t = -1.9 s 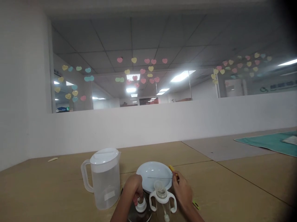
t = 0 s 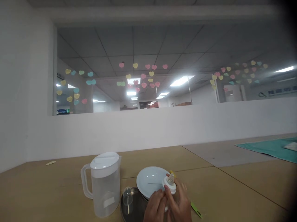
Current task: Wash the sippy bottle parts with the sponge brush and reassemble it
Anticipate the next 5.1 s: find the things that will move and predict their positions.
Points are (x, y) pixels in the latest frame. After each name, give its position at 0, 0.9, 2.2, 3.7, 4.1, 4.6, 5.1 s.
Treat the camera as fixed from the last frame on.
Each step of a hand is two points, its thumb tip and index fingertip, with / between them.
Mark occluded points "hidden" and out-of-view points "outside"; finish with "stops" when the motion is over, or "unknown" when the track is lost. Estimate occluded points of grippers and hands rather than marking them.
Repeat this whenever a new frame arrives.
white screw collar ring: (169, 186) (163, 193) (162, 196) (163, 196) (162, 197) stops
clear silicone nipple: (171, 178) (165, 187) (162, 189) (163, 190) (162, 190) stops
thin straw with white weight: (167, 204) outside hidden hidden hidden hidden hidden
left hand: (166, 209)/(168, 193) (161, 199)/(158, 195) (167, 212)/(156, 183) (168, 211)/(157, 184) (167, 209)/(160, 187) (168, 210)/(158, 185) (165, 202)/(152, 178)
right hand: (166, 186)/(168, 178) (163, 194)/(161, 187) (164, 184)/(158, 180) (166, 190)/(161, 189) (169, 189)/(164, 189) (171, 194)/(166, 197) (159, 197)/(160, 193)

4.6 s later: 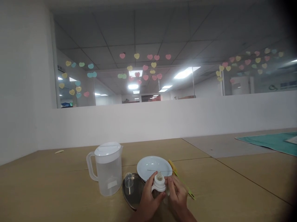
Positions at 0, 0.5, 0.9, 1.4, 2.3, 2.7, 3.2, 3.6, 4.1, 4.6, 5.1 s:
clear dome cap: (129, 181) (129, 181) (129, 181) (139, 179) (157, 177) (155, 177) (156, 176) (157, 176) (161, 178) (161, 177) (173, 167)
left hand: (165, 192)/(157, 172) (162, 186)/(151, 165) (155, 195)/(154, 172) (132, 176)/(132, 166) (158, 183)/(154, 168) (156, 182)/(150, 168) (157, 182)/(151, 169) (155, 182)/(152, 168) (164, 199)/(154, 171) (162, 194)/(155, 171) (162, 194)/(157, 173)
right hand: (168, 180)/(163, 181) (157, 182)/(158, 178) (157, 182)/(159, 177) (156, 183)/(158, 177) (155, 185)/(158, 170) (153, 184)/(156, 171) (154, 182)/(156, 176) (154, 183)/(157, 172) (160, 181)/(161, 173) (160, 182)/(162, 168) (171, 174)/(171, 163)

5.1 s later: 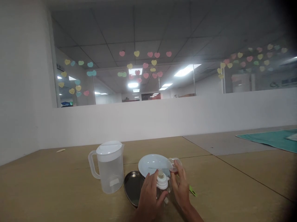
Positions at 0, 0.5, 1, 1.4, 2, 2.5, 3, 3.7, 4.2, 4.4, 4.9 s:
white screw collar ring: (162, 181) (160, 181) (161, 180) (160, 179) (160, 177) (171, 162) (184, 163) (173, 166) (167, 167) (169, 167) (175, 170)
clear silicone nipple: (161, 175) (160, 175) (160, 174) (160, 174) (159, 173) (178, 162) (191, 166) (175, 166) (171, 168) (172, 167) hidden
clear dome cap: (174, 165) hidden hidden hidden hidden (152, 171) stops
thin straw with white weight: hidden hidden hidden hidden hidden (166, 170) (177, 171) (166, 170) hidden hidden hidden
right hand: (173, 172)/(172, 161) (171, 178)/(165, 162) (159, 181)/(159, 175) (168, 174)/(164, 164) (161, 179)/(159, 169) (174, 165)/(175, 159) (186, 162)/(184, 161) (171, 166)/(178, 165) (168, 167)/(169, 164) (168, 167)/(168, 162) (175, 165)/(175, 164)

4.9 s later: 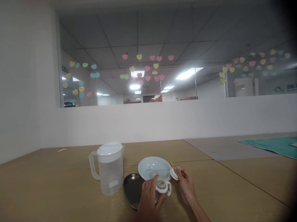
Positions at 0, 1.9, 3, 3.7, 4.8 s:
white screw collar ring: (175, 173) (177, 180) (166, 176) (167, 176) (163, 175)
clear pitcher with white lid: (111, 168) (111, 168) (111, 168) (114, 164) (129, 162)
left hand: (164, 194)/(159, 176) (163, 194)/(156, 174) (130, 169)/(118, 160) (122, 165)/(102, 162) (130, 170)/(122, 159)
right hand: (174, 168)/(175, 168) (175, 168)/(178, 177) (166, 174)/(163, 172) (173, 172)/(168, 172) (173, 174)/(167, 177)

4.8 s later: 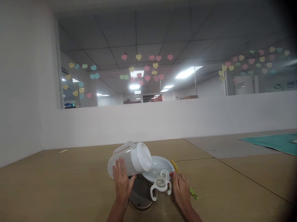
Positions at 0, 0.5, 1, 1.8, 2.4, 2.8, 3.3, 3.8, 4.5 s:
white screw collar ring: (164, 175) (164, 175) (164, 175) (164, 175) (164, 175) (166, 173) (160, 170) stops
thin straw with white weight: hidden hidden hidden hidden hidden hidden (156, 167) (158, 161) (153, 164)
clear pitcher with white lid: (130, 162) (137, 164) (117, 162) (115, 166) stops
yellow sponge brush with green handle: (177, 170) (177, 170) (177, 170) (181, 177) (180, 174) (180, 175) (183, 177) (178, 166) (176, 162)
left hand: (132, 170)/(124, 159) (135, 173)/(125, 160) (125, 165)/(105, 162) (124, 164)/(103, 164) (158, 170)/(163, 170) (160, 175)/(162, 169) (154, 159)/(154, 156) (148, 153)/(149, 152) (152, 154)/(146, 147)
right hand: (174, 173)/(169, 176) (175, 173)/(170, 176) (176, 172)/(173, 174) (184, 187)/(179, 188) (183, 187)/(179, 183) (183, 188)/(179, 183) (186, 187)/(186, 176) (187, 177)/(188, 172) (182, 177)/(180, 172)

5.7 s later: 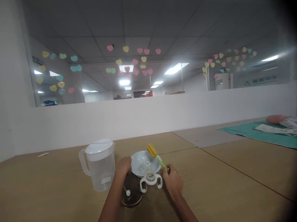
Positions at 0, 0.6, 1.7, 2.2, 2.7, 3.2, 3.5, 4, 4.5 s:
clear silicone nipple: (149, 170) (149, 170) (149, 170) (149, 170) (149, 170) (147, 165) (146, 163) (138, 147) (129, 181)
clear dome cap: (143, 168) (139, 151) (144, 150) (128, 152) (129, 180) stops
yellow sponge brush with green handle: (159, 159) (155, 158) (154, 158) (156, 156) (158, 155) (160, 155) (160, 157) (154, 163) (158, 159)
left hand: (136, 165)/(134, 160) (140, 147)/(139, 147) (142, 149)/(142, 143) (130, 155)/(131, 149) (138, 168)/(134, 165) (147, 168)/(149, 166) (144, 161)/(146, 161) (136, 145)/(136, 145) (127, 180)/(129, 176)

